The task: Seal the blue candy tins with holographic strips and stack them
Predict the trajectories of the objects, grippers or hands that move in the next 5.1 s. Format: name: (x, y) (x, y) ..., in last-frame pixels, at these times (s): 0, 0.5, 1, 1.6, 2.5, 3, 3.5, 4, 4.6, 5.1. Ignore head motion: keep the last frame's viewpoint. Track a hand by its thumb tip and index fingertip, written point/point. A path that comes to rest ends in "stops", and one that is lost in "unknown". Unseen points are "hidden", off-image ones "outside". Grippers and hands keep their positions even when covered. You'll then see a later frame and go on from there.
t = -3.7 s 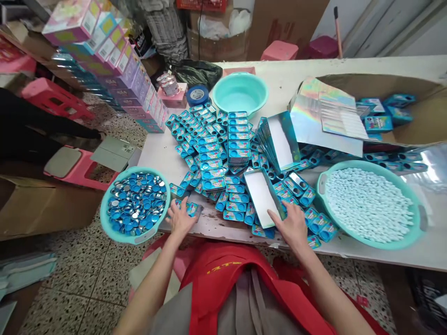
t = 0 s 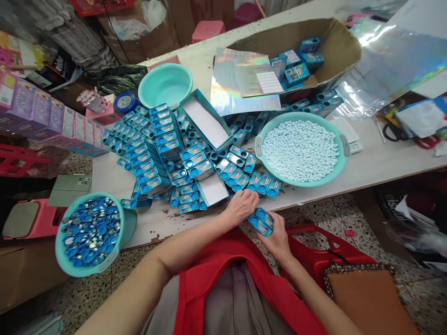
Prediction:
teal display tray: (211, 187) (211, 187) (211, 187) (211, 187) (207, 186) (204, 184) (203, 168) (201, 165) stops
bunch of blue candy tins: (196, 161) (196, 161) (196, 161) (196, 161) (196, 161) (196, 161) (196, 138) stops
pair of blue candy tins: (261, 221) (257, 191) (204, 183) (204, 176) (204, 176) (204, 176) (203, 159) stops
blue candy tin: hidden hidden (244, 203) (232, 213) (218, 189) (216, 191) (206, 175) stops
left hand: (252, 204)/(258, 196) (247, 212)/(251, 208) (246, 210)/(249, 206) (231, 218)/(226, 201) (220, 192)/(216, 179) (214, 193)/(202, 173) (191, 153)/(187, 146) (263, 201)/(256, 182) (269, 204)/(261, 180) (271, 208)/(265, 180)
right hand: (259, 225)/(266, 210) (256, 205)/(263, 175) (215, 188)/(194, 174) (236, 203)/(232, 204) (228, 187)/(222, 182) (227, 173)/(221, 170) (213, 155)/(209, 150) (274, 180)/(272, 176) (265, 181)/(262, 174) (265, 187)/(264, 176)

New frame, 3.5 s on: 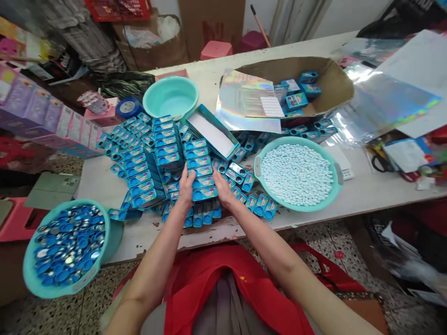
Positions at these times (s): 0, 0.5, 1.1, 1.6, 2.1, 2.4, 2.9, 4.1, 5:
bunch of blue candy tins: (261, 205) (261, 205) (259, 211) (264, 213) (267, 215) (269, 220) (196, 234) (189, 222) (244, 168)
teal display tray: hidden hidden hidden hidden hidden hidden (210, 137) (232, 189) (240, 195)
teal display tray: (212, 133) (212, 133) (212, 133) (212, 133) (212, 133) (212, 133) (215, 131) hidden (221, 134)
left hand: (192, 170)/(187, 160) (260, 223)/(254, 202) (265, 227)/(258, 201) (267, 232)/(262, 201) (266, 229)/(272, 201) (270, 237)/(275, 209) (204, 248)/(194, 215) (187, 232)/(179, 197) (244, 184)/(252, 157)
right hand: (213, 174)/(210, 167) (271, 202)/(269, 197) (263, 203)/(260, 195) (262, 209)/(261, 196) (272, 213)/(272, 207) (242, 154)/(241, 148) (227, 139)/(231, 137) unknown

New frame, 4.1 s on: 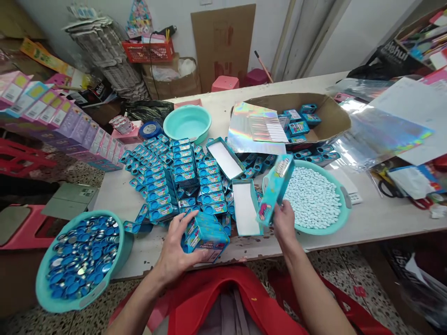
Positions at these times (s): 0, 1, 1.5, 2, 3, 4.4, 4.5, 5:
bunch of blue candy tins: (206, 236) (255, 187) (250, 187) stops
teal display tray: (246, 207) (251, 214) stops
bunch of blue candy tins: hidden hidden (198, 233) (201, 241) (194, 252) (193, 255) (194, 257) (201, 253)
left hand: (205, 246)/(198, 212) (255, 202)/(262, 177) (197, 250)/(196, 230) (198, 253)/(197, 231) (189, 261)/(184, 238) (190, 258)/(185, 235) (185, 260)/(187, 239) (188, 246)/(202, 244)

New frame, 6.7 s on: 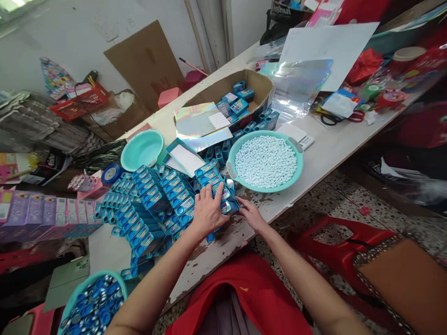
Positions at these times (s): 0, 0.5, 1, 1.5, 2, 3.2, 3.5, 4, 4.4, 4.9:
pair of blue candy tins: hidden hidden hidden hidden (132, 239) (135, 231) (129, 245) (126, 249) (79, 324) outside
pair of blue candy tins: hidden hidden hidden hidden hidden (153, 266) (151, 262) (151, 266) (150, 268) (145, 283)
left hand: (228, 211)/(221, 183) (241, 208)/(232, 179) (206, 213)/(197, 194) (123, 292)/(124, 274) (148, 281)/(151, 276) (131, 223)/(116, 227) (127, 243)/(118, 232) (123, 250)/(116, 239) outside/(60, 314) outside/(141, 327)
right hand: (239, 209)/(233, 197) (236, 209)/(233, 195) (236, 235)/(238, 230) (162, 278)/(165, 271) (179, 257)/(173, 252) (151, 274)/(135, 273) (146, 273)/(136, 271) (146, 271)/(136, 270) (147, 271)/(131, 274) (136, 282)/(133, 284)

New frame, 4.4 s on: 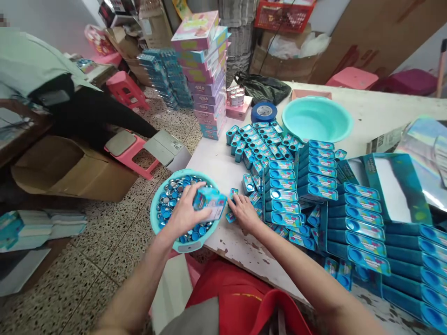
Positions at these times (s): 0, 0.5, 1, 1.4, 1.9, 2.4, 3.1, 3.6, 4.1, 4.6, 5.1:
teal display tray: (397, 189) (397, 189) (397, 189) (397, 189) (397, 189) (399, 175) (367, 228) (367, 230) (365, 225) (369, 228) (369, 228)
pair of blue candy tins: (210, 204) (215, 258) (229, 242) (392, 200) (276, 265) (262, 258) (422, 205) (396, 193) (422, 189) (410, 184) (410, 184)
pair of blue candy tins: (233, 207) (225, 214) (276, 270) (339, 306) (296, 260) (298, 261) (298, 261) (298, 261) (298, 261) (297, 256) (288, 262)
left hand: (208, 208)/(206, 183) (214, 265)/(215, 243) (229, 245)/(225, 219) (421, 221)/(436, 167) (281, 272)/(284, 246) (264, 266)/(261, 237) outside (408, 216)/outside (422, 224)/outside (296, 269)/(305, 245) (293, 267)/(282, 242)
right hand: (237, 210)/(226, 198) (230, 211)/(225, 207) (286, 284)/(279, 256) (359, 325)/(363, 295) (306, 278)/(308, 250) (411, 191)/(410, 189) (407, 241)/(388, 231) (404, 241)/(384, 230) (395, 241)/(385, 230) (366, 301)/(352, 290) (296, 278)/(296, 258)

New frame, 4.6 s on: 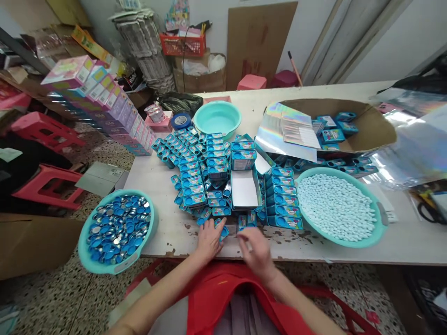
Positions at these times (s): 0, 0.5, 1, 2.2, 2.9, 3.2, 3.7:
teal display tray: (244, 185) (244, 185) (244, 185) (244, 185) (244, 185) (249, 192) (248, 194)
pair of blue candy tins: (221, 230) (216, 238) (221, 237) (219, 238) (247, 168) stops
pair of blue candy tins: (247, 221) (247, 221) (247, 221) (239, 230) (236, 231) (257, 244) (247, 186)
left hand: (223, 240)/(226, 219) (216, 240)/(210, 224) (213, 249)/(216, 237) (221, 245)/(219, 221) (252, 180)/(254, 155) (241, 213)/(242, 203) (232, 208)/(238, 205)
right hand: (242, 237)/(236, 234) (226, 247)/(224, 232) (228, 244)/(227, 229) (248, 228)/(237, 220) (239, 243)/(230, 218) (259, 257)/(252, 223) (246, 199)/(237, 171)

